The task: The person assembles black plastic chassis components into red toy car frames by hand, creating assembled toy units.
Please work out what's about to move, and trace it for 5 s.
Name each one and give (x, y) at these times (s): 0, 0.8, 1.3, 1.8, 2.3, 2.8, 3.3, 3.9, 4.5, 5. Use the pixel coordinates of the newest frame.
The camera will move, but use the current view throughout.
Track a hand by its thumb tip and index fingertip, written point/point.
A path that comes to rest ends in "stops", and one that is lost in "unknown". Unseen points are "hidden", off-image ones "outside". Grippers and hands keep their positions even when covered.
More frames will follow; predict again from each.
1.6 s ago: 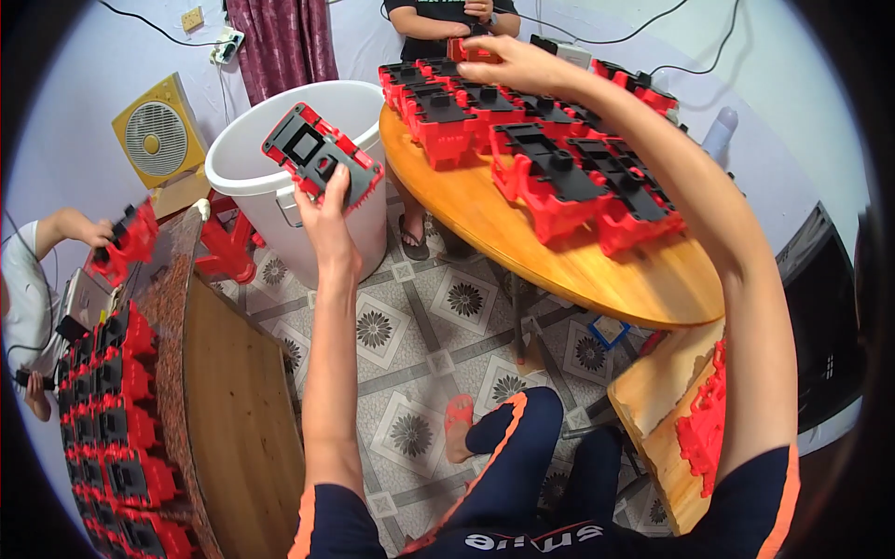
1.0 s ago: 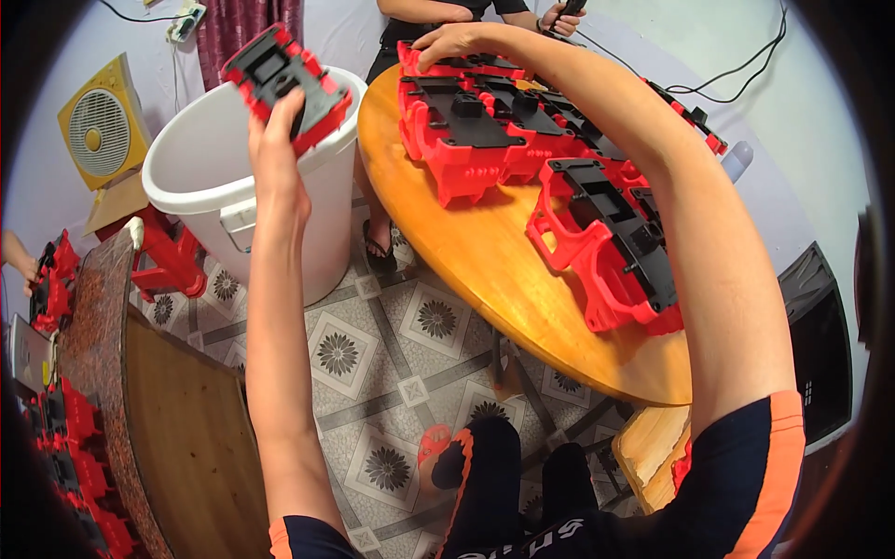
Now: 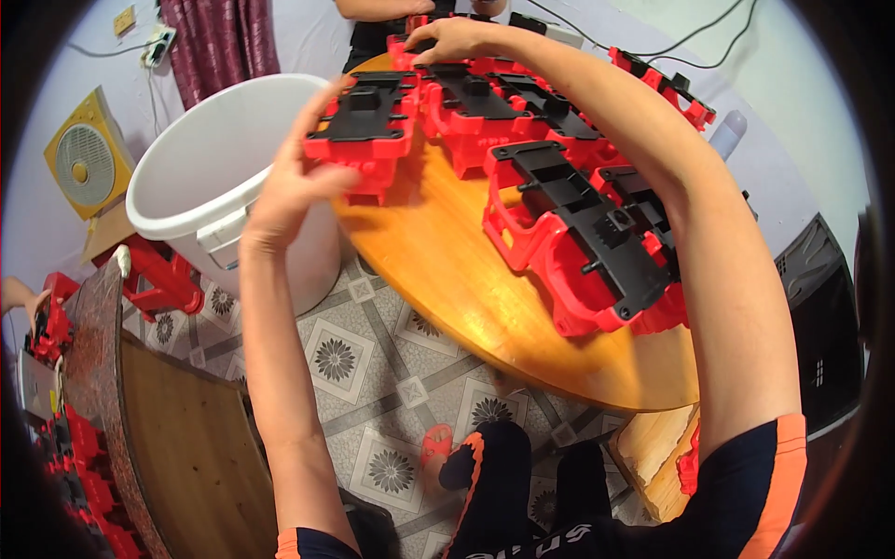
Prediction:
red and black assembled toy car: (366, 129) (417, 59) (417, 59) (417, 59) (417, 59) (417, 59) hidden hidden hidden hidden
red and black assembled toy car: (576, 233) (576, 233) (576, 233) (488, 231) (405, 110) stops
red and black assembled toy car: (650, 231) (650, 231) (650, 231) (631, 228) (563, 215) (553, 205) (477, 203) hidden hidden hidden
red and black assembled toy car: (664, 88) (664, 88) (664, 88) (664, 88) (664, 88) (658, 97) (636, 241) hidden hidden hidden
red toy car frame: hidden hidden hidden hidden hidden hidden hidden (770, 519) (732, 509) (737, 487)
left hand: (365, 163)/(342, 82) (396, 70)/(378, 29) (493, 168)/(445, 91) (559, 303)/(461, 206) (391, 109)/(334, 86) (601, 283)/(577, 193) (545, 292)/(503, 200) unknown
right hand: (408, 66)/(404, 46) (624, 99)/(606, 76) (682, 229)/(649, 156) (660, 311)/(690, 257) (588, 325)/(626, 257) (655, 109)/(688, 74) (635, 303)/(693, 240) (757, 469)/(769, 459) (708, 519)/(713, 514) (785, 417)/(783, 409)

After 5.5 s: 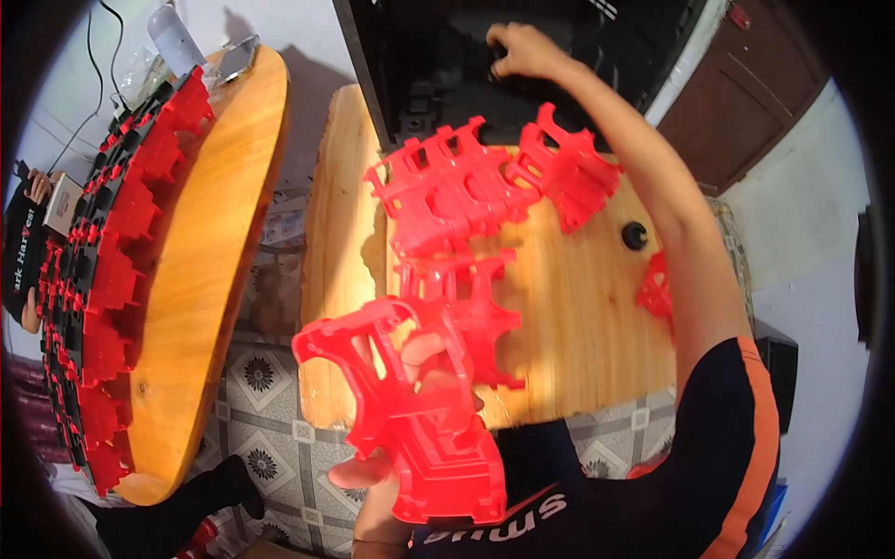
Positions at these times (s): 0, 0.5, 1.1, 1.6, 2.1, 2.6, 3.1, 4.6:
red toy car frame: (408, 409) (417, 505) (414, 466) (425, 491) (387, 496) (367, 523) (303, 543) hidden
black plastic chassis: (499, 53) (544, 295) (556, 314) (447, 437) (415, 441) (401, 503) (337, 525) hidden
left hand: (382, 398)/(374, 284) (330, 556)/(362, 426) (405, 483)/(341, 417) (444, 507)/(340, 430) (443, 509)/(319, 442) (413, 541)/(297, 486) (396, 546)/(272, 525) (437, 307)/(415, 263)
right hand: (496, 68)/(490, 42) (589, 292)/(587, 297) (578, 309)/(575, 290) (489, 483)/(523, 473) (466, 485)/(489, 472) (400, 523)/(356, 459) outside/(261, 498) (488, 357)/(512, 296)

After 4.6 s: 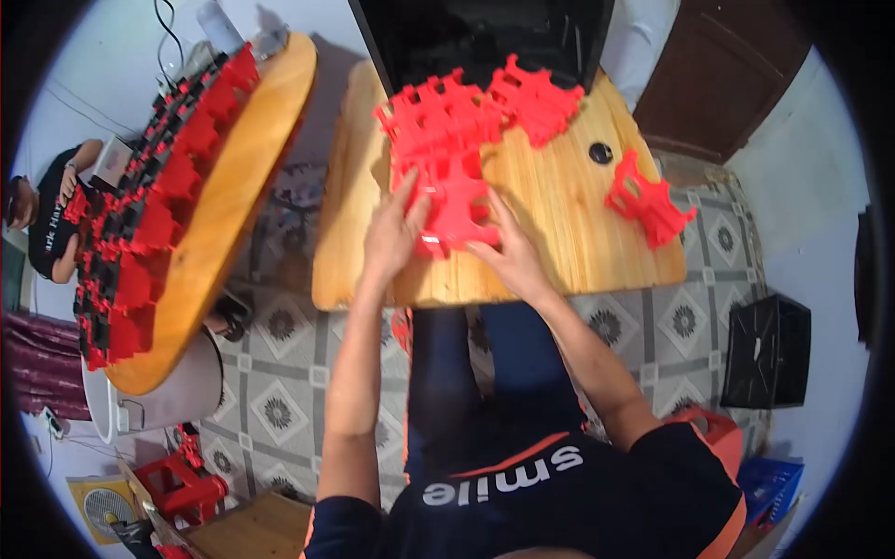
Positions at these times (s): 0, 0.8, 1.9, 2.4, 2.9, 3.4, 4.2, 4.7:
red toy car frame: (452, 214) (378, 259) (413, 322) (400, 321) (379, 332) (271, 431) (236, 459) (146, 458)
black plastic chassis: hidden hidden (415, 295) (413, 307) (394, 330) (298, 425) (243, 474) (141, 456)
left hand: (426, 201)/(410, 172) (322, 278)/(338, 237) (377, 310)/(368, 270) (381, 320)/(351, 277) (398, 348)/(338, 288) (334, 456)/(246, 416) (219, 477)/(189, 456) (159, 455)/(154, 467)
right hand: (469, 242)/(487, 192) (419, 55)/(419, 43) (461, 320)/(432, 295) (441, 348)/(427, 323) (367, 284)/(355, 259) (274, 435)/(234, 348) (295, 474)/(248, 434) (248, 463)/(221, 418)

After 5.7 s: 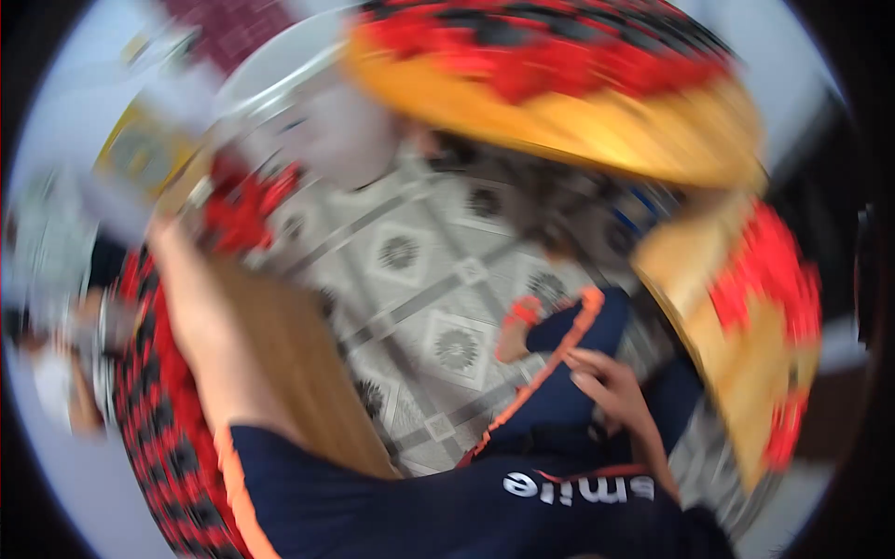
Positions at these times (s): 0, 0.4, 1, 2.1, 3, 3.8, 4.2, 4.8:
red toy car frame: (734, 296) (734, 296) (719, 285) (707, 273) (693, 328) (692, 335) (725, 329) (661, 138)
black plastic chassis: hidden hidden hidden (755, 334) (737, 356) (717, 350) (738, 368) (683, 136)
left hand: (149, 178)/(154, 190) (386, 195)/(376, 176) (725, 281)/(712, 247) (713, 272)/(703, 238) (714, 336)/(693, 273) (723, 352)/(711, 285) (699, 399)/(715, 300) (717, 163)/(677, 133)
right hand: (578, 379)/(572, 352) (737, 341)/(752, 327) (816, 271)/(815, 262) (753, 343)/(768, 328) (715, 386)/(730, 367) (753, 343)/(779, 325) (760, 343)/(765, 304) (697, 224)/(734, 169)

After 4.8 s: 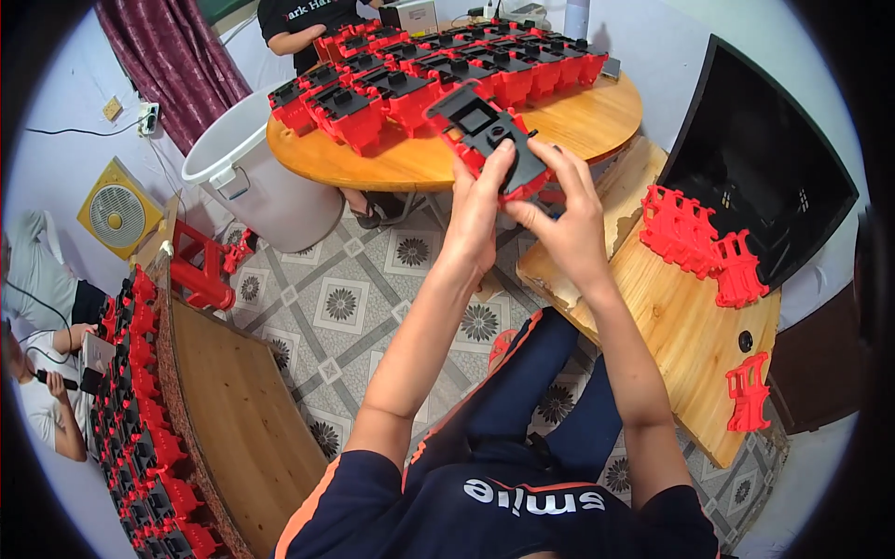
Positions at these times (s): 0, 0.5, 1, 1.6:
red toy car frame: (485, 147) (493, 127) (472, 116) (472, 116)
black plastic chassis: (489, 137) (499, 107) (474, 90) (474, 90)
left hand: (507, 146)/(492, 137) (532, 164)/(482, 112) (492, 138)/(463, 107) (673, 270)/(696, 248)
right hand: (510, 205)/(537, 145) (530, 146)/(533, 108) (526, 163)/(552, 135) (682, 271)/(690, 261)

